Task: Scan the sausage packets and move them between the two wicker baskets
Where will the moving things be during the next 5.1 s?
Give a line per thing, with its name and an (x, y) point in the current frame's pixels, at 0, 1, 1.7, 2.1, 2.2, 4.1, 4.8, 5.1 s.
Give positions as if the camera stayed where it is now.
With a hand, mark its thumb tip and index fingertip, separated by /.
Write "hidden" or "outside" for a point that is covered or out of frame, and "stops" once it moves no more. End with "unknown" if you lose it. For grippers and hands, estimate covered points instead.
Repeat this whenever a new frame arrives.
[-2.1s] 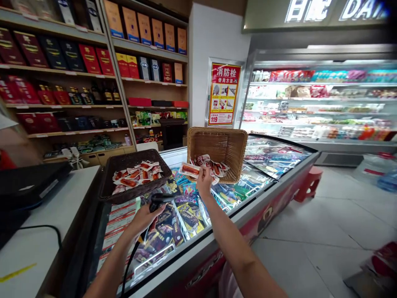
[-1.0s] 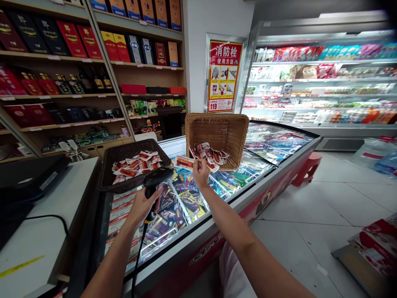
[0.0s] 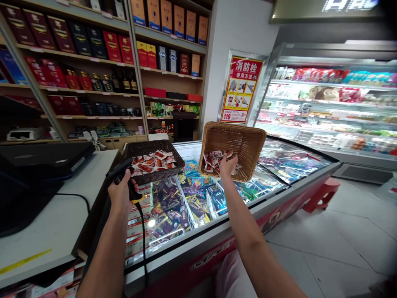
black handheld barcode scanner: (120, 171) (124, 173) (164, 176) (164, 177) (165, 176) (103, 176) (115, 175) (124, 172)
red and white sausage packet: hidden (167, 153) (194, 165) (194, 166) (194, 166) hidden hidden hidden
red and white sausage packet: hidden hidden hidden hidden hidden hidden (145, 158) (173, 156)
left hand: (132, 169)/(130, 177) (138, 171)/(135, 179) (175, 183)/(166, 190) (174, 183)/(166, 191) (174, 183)/(166, 191) (118, 172)/(116, 180) (125, 173)/(125, 180) (137, 171)/(134, 179)
right hand: (225, 154)/(229, 152) (178, 156)/(176, 158) (203, 167)/(199, 169) (203, 167)/(201, 171) (203, 167)/(201, 171) (206, 158)/(205, 157) (147, 162)/(149, 156) (177, 154)/(184, 149)

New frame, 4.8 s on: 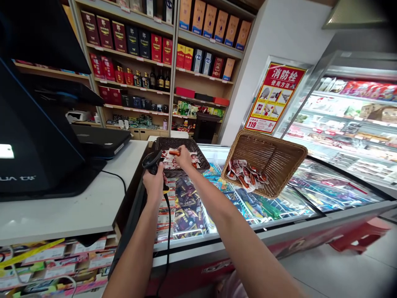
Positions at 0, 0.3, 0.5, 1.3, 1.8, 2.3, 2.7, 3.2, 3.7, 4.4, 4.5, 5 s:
black handheld barcode scanner: (153, 162) (161, 162) (175, 163) (195, 175) (197, 175) (185, 165) (140, 160) (142, 162) (168, 162) (187, 169) (186, 170) (190, 170)
red and white sausage packet: (174, 151) (203, 154) (221, 171) (218, 176) (219, 175) hidden hidden hidden hidden hidden hidden hidden
left hand: (161, 163)/(159, 169) (172, 163)/(167, 169) (185, 168)/(178, 175) (202, 186)/(191, 189) (204, 188)/(191, 192) (195, 173)/(186, 178) (153, 159)/(150, 165) (153, 162)/(151, 168) (179, 164)/(174, 172) (195, 176)/(185, 182) (194, 178)/(184, 183) (198, 181)/(186, 186)
right hand: (176, 156)/(178, 151) (208, 154)/(214, 150) (224, 164)/(224, 163) (215, 171)/(217, 169) (216, 170)/(217, 168) unknown

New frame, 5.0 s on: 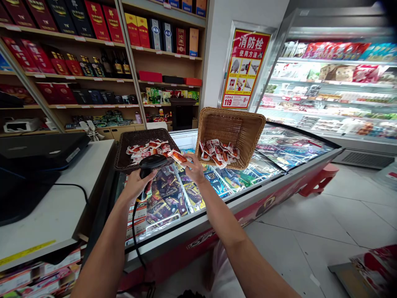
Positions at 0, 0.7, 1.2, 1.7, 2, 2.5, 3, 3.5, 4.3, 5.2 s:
black handheld barcode scanner: (150, 165) (150, 166) (133, 160) (89, 168) (96, 169) (115, 164) (151, 164) (157, 166) (159, 166) (163, 167)
red and white sausage packet: hidden hidden hidden hidden hidden (166, 152) (185, 152) (185, 152) (188, 151) (189, 150)
left hand: (160, 174)/(149, 181) (160, 174)/(150, 180) (146, 162)/(140, 170) (103, 163)/(104, 171) (110, 163)/(112, 171) (128, 161)/(128, 170) (161, 171)/(153, 178) (165, 173)/(158, 186) (169, 173)/(160, 182) (173, 176)/(164, 183)
right hand: (187, 164)/(180, 167) (187, 164)/(180, 167) (230, 143)/(228, 140) (159, 154)/(158, 155) (159, 161)/(153, 160) (169, 147)/(174, 147) (191, 152)/(194, 154) (190, 152)/(193, 154) (193, 151)/(196, 154) (194, 150)/(197, 153)

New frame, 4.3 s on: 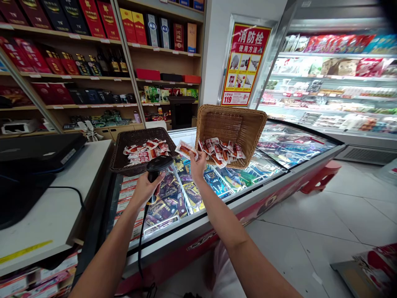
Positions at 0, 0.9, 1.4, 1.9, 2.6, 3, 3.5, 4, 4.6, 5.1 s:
black handheld barcode scanner: (156, 167) (160, 168) (158, 168) (131, 169) (85, 171) (95, 170) (110, 166) (137, 163) (142, 162) (143, 162)
red and white sausage packet: hidden hidden hidden hidden hidden hidden (162, 144) (180, 154) (184, 154) (188, 161)
right hand: (191, 150)/(195, 153) (193, 150)/(196, 153) (192, 150)/(196, 153) (196, 149)/(200, 151) (157, 151)/(158, 151) (147, 163)/(150, 156) (162, 145)/(162, 144) (185, 153)/(187, 153) (188, 155)/(193, 148) (192, 154)/(194, 153)

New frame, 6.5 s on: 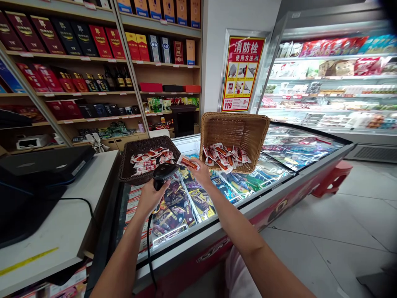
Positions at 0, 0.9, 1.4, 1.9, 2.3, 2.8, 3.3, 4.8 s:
black handheld barcode scanner: (162, 175) (98, 184) (110, 181) (130, 174) (159, 174) (166, 176) (167, 176) (163, 175)
red and white sausage packet: hidden hidden hidden (182, 155) (201, 155) (196, 158) (194, 159) (191, 159)
left hand: (170, 182)/(161, 189) (112, 175)/(112, 184) (122, 176)/(123, 184) (143, 171)/(141, 180) (172, 180)/(162, 187) (177, 183)/(169, 191) (178, 184)/(169, 196) (173, 180)/(168, 191)
right hand: (187, 167)/(188, 162) (205, 144)/(206, 138) unknown

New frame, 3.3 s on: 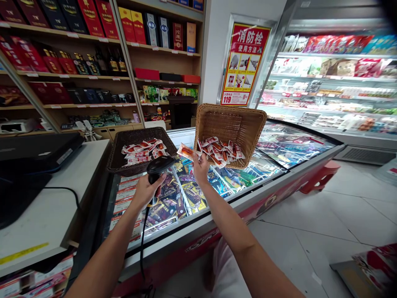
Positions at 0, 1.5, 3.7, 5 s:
black handheld barcode scanner: (157, 169) (153, 168) (118, 162) (150, 166)
left hand: (168, 177)/(159, 189) (164, 173)/(158, 184) (128, 159)/(128, 169) (160, 171)/(153, 179)

